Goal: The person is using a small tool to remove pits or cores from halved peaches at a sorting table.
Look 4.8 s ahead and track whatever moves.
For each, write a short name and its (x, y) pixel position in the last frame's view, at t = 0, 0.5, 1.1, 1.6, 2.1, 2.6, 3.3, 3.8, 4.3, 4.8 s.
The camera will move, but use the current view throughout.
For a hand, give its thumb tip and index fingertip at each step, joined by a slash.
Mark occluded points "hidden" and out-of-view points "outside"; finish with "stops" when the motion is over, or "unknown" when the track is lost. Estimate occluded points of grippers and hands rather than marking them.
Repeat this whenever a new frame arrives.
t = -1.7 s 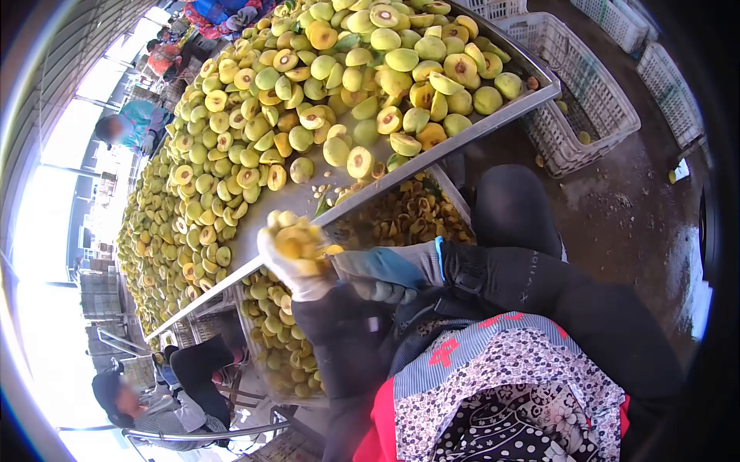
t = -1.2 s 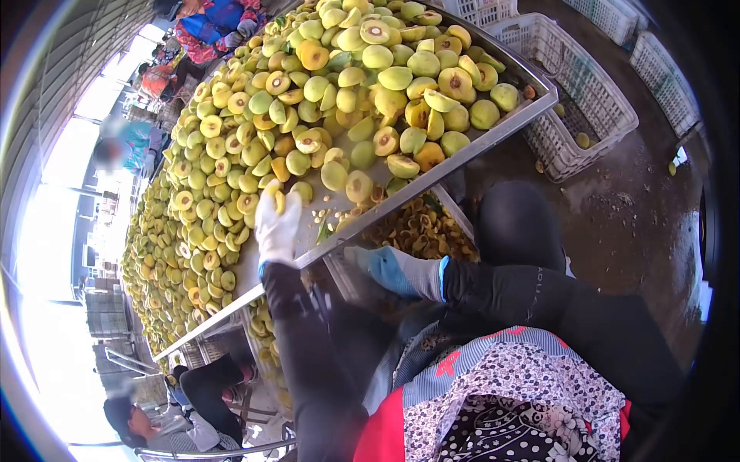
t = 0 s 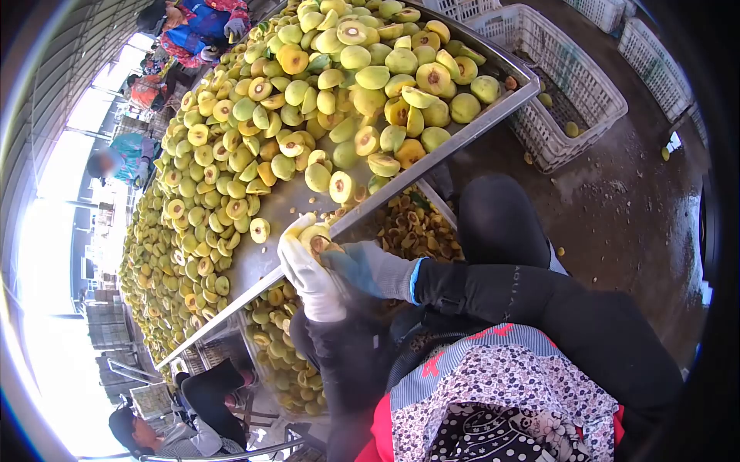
small metal pitting tool: (324, 248) (325, 254) (325, 251) (326, 255) (327, 258) (330, 266) (319, 271) (321, 253) (333, 198) (327, 229)
peach half: (314, 241) (317, 247) (317, 248) (320, 250) (321, 251) (325, 256) (320, 262) (212, 288) hidden hidden
peach half: (318, 178) (318, 178) (318, 178) (318, 178) (318, 178) (318, 178) (318, 178) (318, 178) (299, 187) (313, 225)
left hand: (282, 237)/(306, 219) (284, 243)/(308, 226) (280, 251)/(304, 223) (315, 247)/(310, 233) (300, 248)/(316, 233) (306, 250)/(320, 238) (287, 241)/(318, 249) (223, 272)/(218, 269) (302, 186)/(291, 172) (297, 220)/(300, 200)
right hand: (325, 261)/(327, 275) (328, 262)/(339, 267) (330, 274)/(324, 270) (326, 270)/(332, 282) (330, 278)/(333, 276) (334, 297)/(330, 285) (329, 269)/(360, 303) (329, 260)/(346, 298) (334, 216)/(337, 237) (327, 247)/(335, 249)

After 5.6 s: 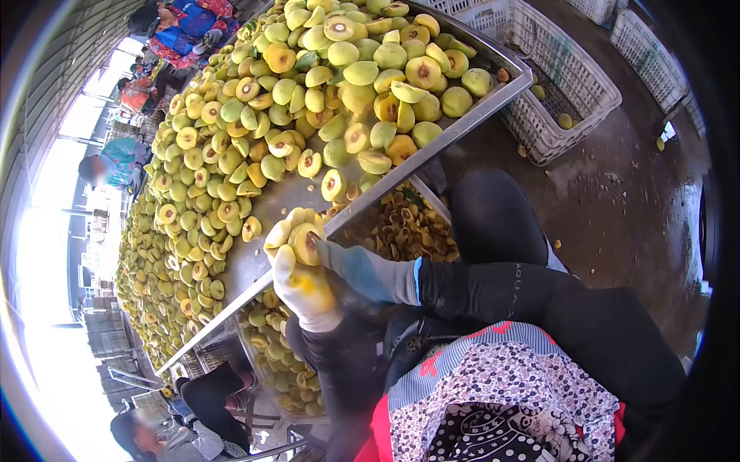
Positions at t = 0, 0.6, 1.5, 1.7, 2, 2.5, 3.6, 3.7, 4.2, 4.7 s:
small metal pitting tool: (314, 239) (315, 252) (314, 259) (314, 266) (314, 276) (314, 289) (302, 239) (303, 258) (308, 262) (309, 272)
peach half: (251, 229) (251, 229) (251, 229) (251, 229) (251, 229) (251, 229) (282, 244) (289, 255) (300, 256) (302, 264)
peach half: (306, 244) (305, 252) (313, 254) (318, 256) (314, 262) (289, 273) hidden hidden hidden hidden
left hand: (275, 251)/(283, 223) (269, 242)/(280, 212) (280, 235)/(312, 230) (289, 231)/(316, 234) (290, 236)/(316, 232) (257, 259)/(266, 237) (263, 227)/(274, 219) (258, 244)/(281, 225) (261, 254)/(280, 232) (265, 252)/(292, 241)
right hand: (316, 257)/(319, 276) (322, 261)/(329, 266) (316, 258)/(343, 300) (316, 262)/(348, 296) (320, 273)/(351, 308) (329, 302)/(335, 309) (305, 254)/(311, 260) (309, 261)/(322, 264) (311, 270)/(321, 276) (318, 290)/(323, 289)

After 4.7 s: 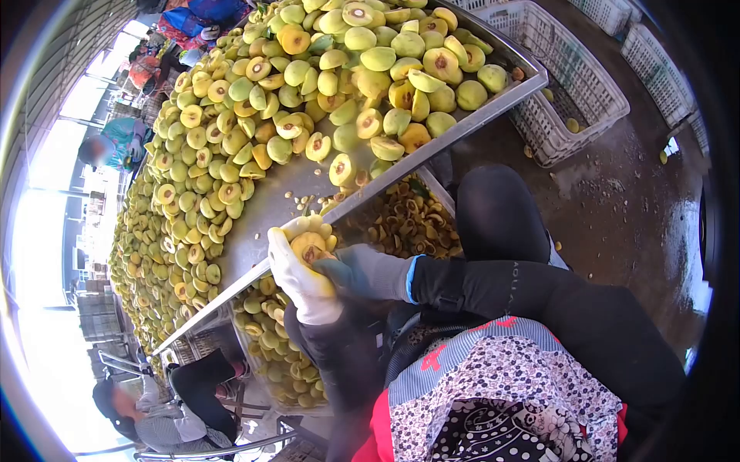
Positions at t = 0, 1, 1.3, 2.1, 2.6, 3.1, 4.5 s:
small metal pitting tool: (313, 258) (316, 256) (342, 213) (325, 229) (327, 238) (327, 245) (343, 264)
peach half: (309, 248) (202, 316) hidden hidden hidden hidden hidden
peach half: (341, 170) (341, 170) (341, 170) (316, 228) (323, 233) (326, 239) (240, 307)
left hand: (270, 234)/(299, 223) (205, 301)/(200, 297) (317, 171)/(299, 174) (288, 220)/(301, 205) (290, 225)/(303, 215) (296, 224)/(314, 218) (219, 292)/(222, 286)
right hand: (322, 276)/(327, 276) (331, 261)/(361, 301) (348, 236)/(349, 252) (325, 241)/(334, 252) (326, 244)/(334, 267) (324, 252)/(333, 273) (343, 281)/(365, 288)

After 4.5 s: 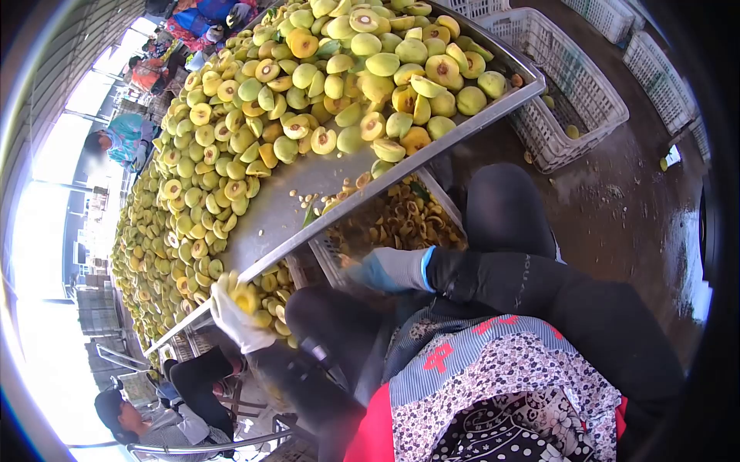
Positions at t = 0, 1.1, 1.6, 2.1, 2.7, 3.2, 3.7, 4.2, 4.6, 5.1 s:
small metal pitting tool: (343, 260) (395, 99) (391, 101) (354, 145) (322, 220) (322, 233) (318, 249) (312, 258) (323, 238) (331, 188)
peach half: (324, 141) (324, 141) (324, 141) (324, 141) (324, 141) (324, 141) (324, 141) (324, 141) (324, 141) (319, 163)
peach half: (350, 140) (350, 140) (345, 144) (308, 168) (312, 217) (319, 229) (315, 242) (299, 246) (208, 274) hidden
left hand: (222, 284)/(226, 279) (348, 192)/(361, 189) (361, 157)/(349, 139) (322, 163)/(316, 158) (278, 212)/(301, 194) (279, 214)/(311, 203) (278, 217)/(315, 215) (262, 231)/(284, 230) (221, 258)/(214, 257) (315, 162)/(305, 156)
right hand: (344, 276)/(364, 284) (398, 108)/(393, 143) (386, 119)/(379, 141) (357, 168)/(358, 184) (329, 238)/(322, 240) (322, 245)/(327, 261) (323, 255)/(349, 285) (324, 260)/(361, 299) (330, 244)/(346, 279) (342, 206)/(332, 217)

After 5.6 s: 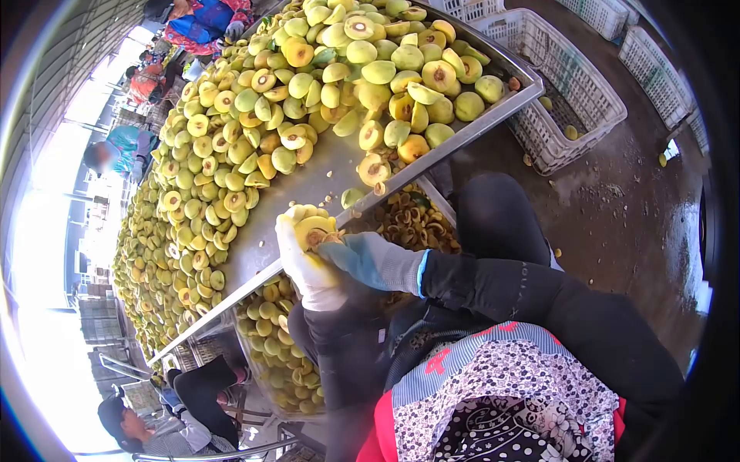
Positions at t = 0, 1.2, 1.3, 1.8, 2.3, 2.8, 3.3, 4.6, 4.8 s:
small metal pitting tool: (319, 241) (322, 285) (327, 287) (358, 252) (339, 218) (321, 239) (319, 249) (315, 276) (314, 280)
peach half: (314, 233) (297, 264) (262, 285) hidden hidden hidden hidden hidden hidden
peach half: (373, 170) (373, 170) (373, 170) (374, 167) (295, 209) (307, 240) (311, 248) (327, 262) (310, 265)
left hand: (276, 224)/(299, 210) (262, 244)/(277, 251) (244, 270)/(250, 268) (374, 166)/(352, 159) (275, 186)/(293, 189) (271, 231)/(290, 211) (278, 243)/(292, 224) (307, 239)/(334, 256) (275, 249)/(300, 258)
right hand: (322, 249)/(328, 259) (332, 287)/(349, 313) (339, 293)/(347, 302) (369, 258)/(384, 255) (339, 246)/(349, 246) (323, 250)/(328, 262) (319, 250)/(348, 291) (324, 278)/(359, 305) (322, 287)/(352, 318)

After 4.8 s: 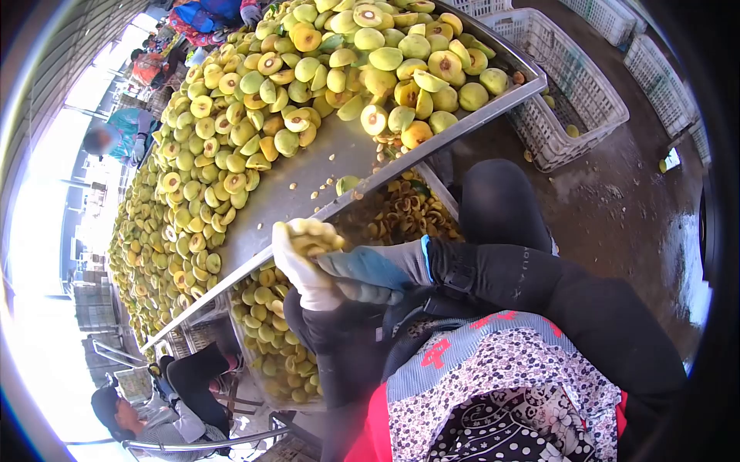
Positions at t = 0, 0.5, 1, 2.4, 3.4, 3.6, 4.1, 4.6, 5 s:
small metal pitting tool: (314, 258) (353, 224) (361, 217) (327, 236) (343, 223) (354, 213) (372, 209) (327, 213) (327, 224)
small green peach half: (348, 186) (348, 186) (328, 178) (329, 223) hidden hidden hidden hidden hidden
peach half: (373, 120) (373, 120) (373, 120) (373, 120) (373, 120) (373, 120) (358, 144) (319, 204) (321, 215)
left hand: (276, 226)/(300, 235) (271, 213)/(266, 206) (337, 180)/(322, 163) (274, 216)/(331, 204) (228, 280)/(217, 273) (333, 144)/(322, 123) (367, 147)/(357, 129) (287, 200)/(308, 185) (289, 206)/(306, 198)
right hand: (322, 265)/(351, 298) (352, 233)/(372, 234) (362, 226)/(380, 221) (326, 245)/(334, 265) (350, 231)/(368, 233) (363, 224)/(377, 223) (377, 218)/(390, 217) (332, 227)/(340, 232) (330, 230)/(336, 254)

